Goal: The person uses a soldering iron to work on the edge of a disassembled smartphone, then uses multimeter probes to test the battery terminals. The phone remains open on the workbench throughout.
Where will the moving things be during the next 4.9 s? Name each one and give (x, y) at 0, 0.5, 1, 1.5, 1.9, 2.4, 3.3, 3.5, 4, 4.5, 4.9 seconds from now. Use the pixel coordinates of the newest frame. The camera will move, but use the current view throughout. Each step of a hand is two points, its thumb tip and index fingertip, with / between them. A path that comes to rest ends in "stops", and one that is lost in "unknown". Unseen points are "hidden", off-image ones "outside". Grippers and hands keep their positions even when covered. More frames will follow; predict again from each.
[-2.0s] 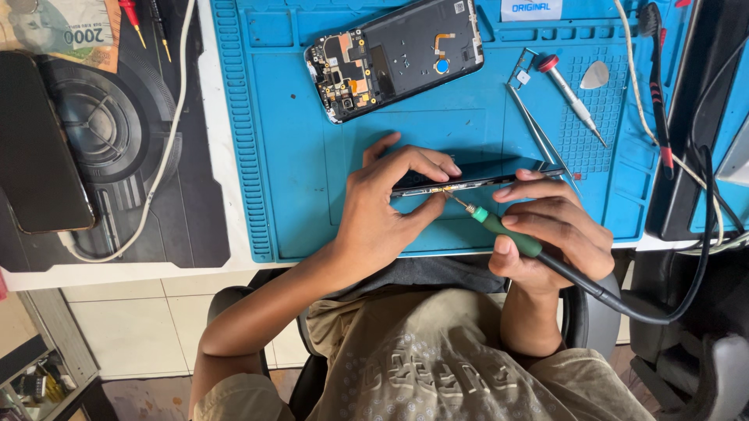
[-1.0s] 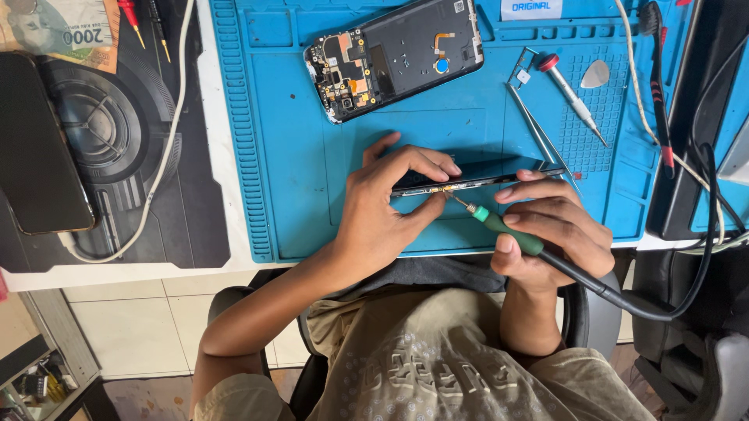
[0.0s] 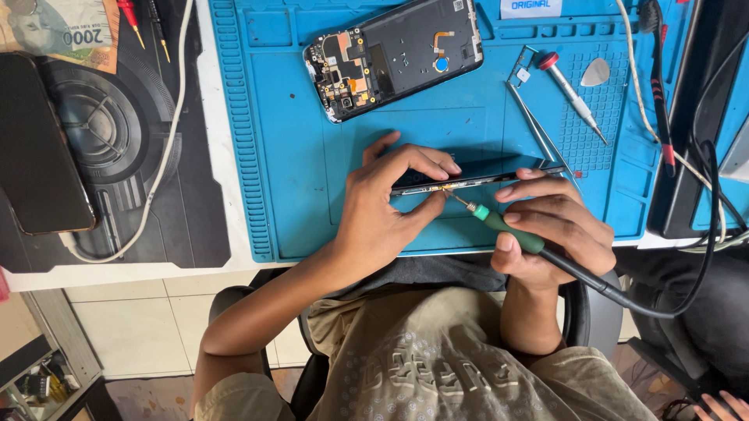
green-handled soldering iron: (518, 236) (518, 236) (543, 242) (545, 241) (532, 264) (528, 266) (531, 271) stops
smartphone screen assembly with battery: (474, 175) (474, 175) (470, 167) (448, 160) (453, 162) stops
left hand: (442, 193)/(434, 179) (442, 193)/(435, 179) (446, 192)/(440, 180) (448, 190)/(447, 173) (451, 197)/(458, 176) (451, 197)/(459, 178) (450, 203)/(465, 183) stops
right hand: (500, 227)/(516, 209) (501, 228)/(517, 210) (528, 252)/(555, 225) (528, 254)/(552, 227) (515, 271)/(544, 247) (511, 268)/(538, 248) (512, 266)/(539, 252) (511, 268)/(538, 254) (515, 271)/(541, 255) (515, 271)/(541, 255) (514, 272)/(537, 259)

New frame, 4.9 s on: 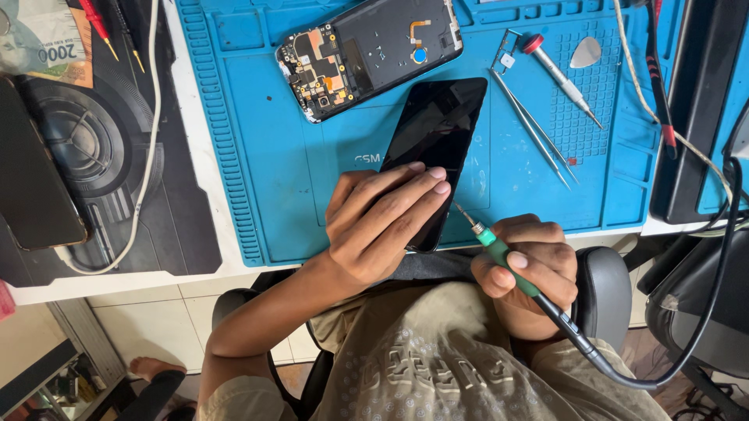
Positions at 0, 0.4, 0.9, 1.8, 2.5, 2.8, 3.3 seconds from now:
green-handled soldering iron: (515, 269) (513, 267) (517, 270) (514, 269) (514, 269) (519, 271) (581, 239)
right hand: (499, 268)/(522, 254) (499, 265)/(523, 251) (501, 271)/(527, 254) (497, 274)/(519, 255) (500, 274)/(522, 255) (503, 272)/(530, 256) (594, 253)/(592, 232)

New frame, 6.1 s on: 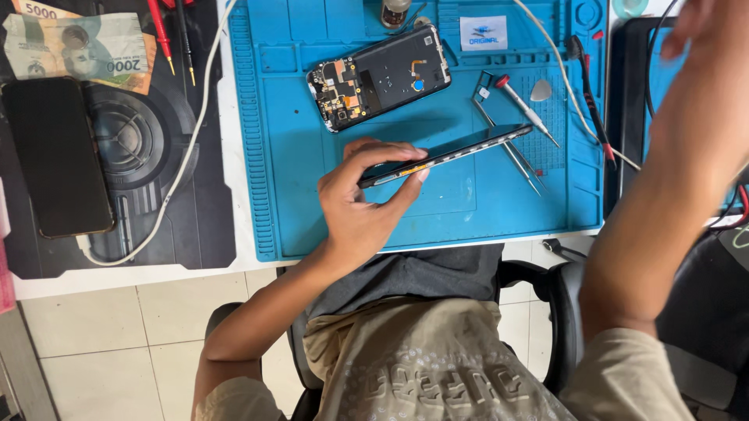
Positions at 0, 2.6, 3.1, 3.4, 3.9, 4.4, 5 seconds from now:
smartphone screen assembly with battery: (447, 154) (430, 180) stops
red multimeter probe: (158, 26) (158, 26) (190, 41) (212, 52) (392, 146) (363, 137) (367, 135)
black multimeter probe: (185, 35) (185, 35) (263, 71) (313, 95) (404, 137) (459, 116) (438, 106)
left hand: (423, 171)/(409, 153) (413, 182)/(402, 144) (154, 19)/(140, 24) (178, 32)/(191, 60) (422, 156)/(421, 131) (356, 113)/(358, 118) (372, 131)/(369, 112)

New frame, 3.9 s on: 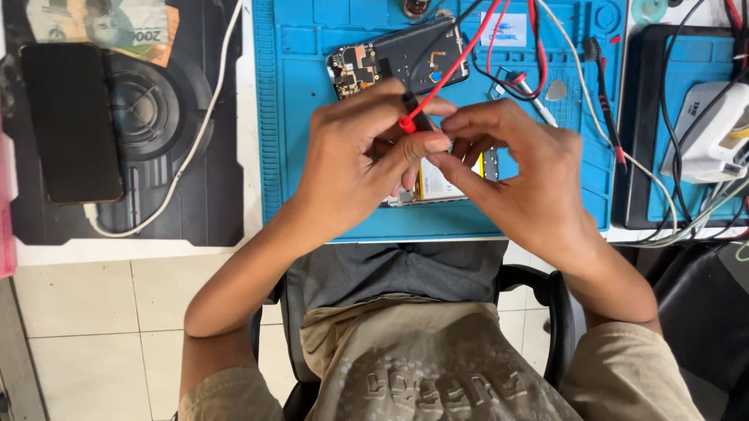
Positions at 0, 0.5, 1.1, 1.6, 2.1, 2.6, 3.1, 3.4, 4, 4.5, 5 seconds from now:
smartphone screen assembly with battery: (440, 178) (440, 178) (440, 178) (440, 178) (440, 178) (440, 178) (428, 191) (422, 194) (447, 164) (456, 157) (455, 164)
red multimeter probe: (410, 126) (379, 121) (382, 121) (387, 125) (386, 128) (389, 133) (388, 142) (376, 141) (351, 149) (377, 125) (388, 113)
black multimeter probe: (421, 119) (474, 110) (453, 101) (450, 106) (451, 97) (474, 109) (488, 182) (473, 201) (494, 197) (519, 192) (535, 126)
left hand: (442, 135)/(442, 110) (374, 93)/(376, 99) (388, 115)/(387, 95) (396, 119)/(395, 97) (395, 122)/(394, 99) (395, 130)/(396, 107) (393, 136)/(396, 117) (382, 134)/(385, 119) (395, 145)/(371, 122) (415, 121)/(407, 123) (423, 117)/(418, 112)
right hand: (439, 151)/(455, 122) (459, 129)/(459, 113) (436, 113)/(442, 80) (432, 126)/(435, 97) (436, 124)/(433, 87) (446, 130)/(460, 109) (454, 162)/(453, 143) (431, 220)/(443, 156) (449, 180)/(469, 151) (489, 155)/(482, 148) (526, 114)/(501, 117)

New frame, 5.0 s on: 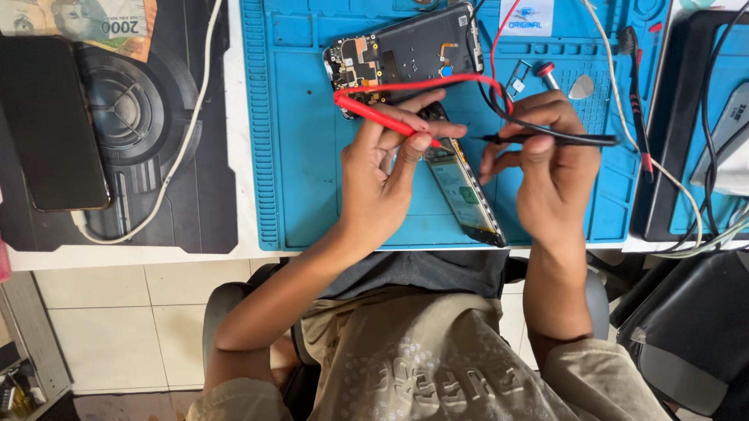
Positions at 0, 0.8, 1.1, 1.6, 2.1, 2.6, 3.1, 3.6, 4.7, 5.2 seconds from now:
smartphone screen assembly with battery: (461, 181) (454, 167) (453, 166) (451, 167) (453, 167) (452, 168) (453, 170) (465, 170) (473, 173) (474, 171)
red multimeter probe: (390, 122) (405, 108) (406, 112) (402, 114) (403, 114) (403, 114) (396, 118) stops
black multimeter probe: (552, 139) (585, 106) (585, 108) (583, 108) (583, 104) (580, 107) (578, 110) (577, 115) (569, 114) (569, 115)
left hand: (427, 132)/(421, 126) (447, 118)/(438, 114) (449, 121)/(440, 116) (447, 122)/(437, 113) (447, 121)/(439, 116) (449, 121)/(439, 114) (442, 122)/(435, 119) (441, 122)/(433, 122) (441, 121)/(436, 114) (440, 119)/(436, 113)
right hand: (543, 136)/(515, 130) (538, 117)/(552, 114) (540, 114)/(553, 111) stops

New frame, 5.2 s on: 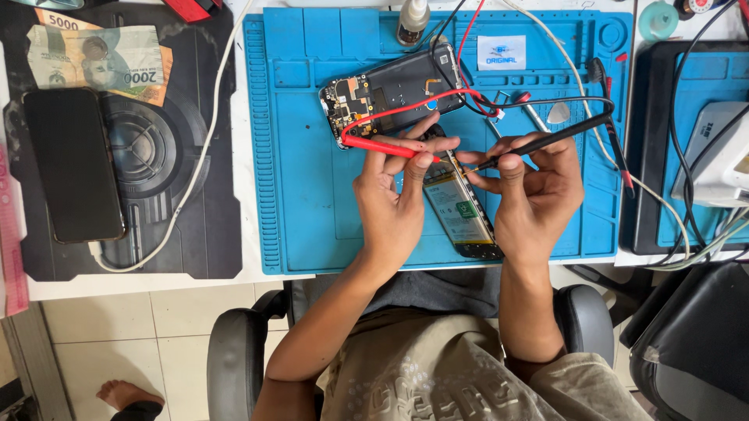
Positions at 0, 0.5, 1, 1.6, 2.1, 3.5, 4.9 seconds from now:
right hand: (506, 150)/(516, 143) (507, 149)/(517, 143) (504, 151)/(515, 145) (506, 152)/(516, 145) (511, 152)/(520, 143) (516, 138)/(527, 130) (508, 139)/(521, 134)

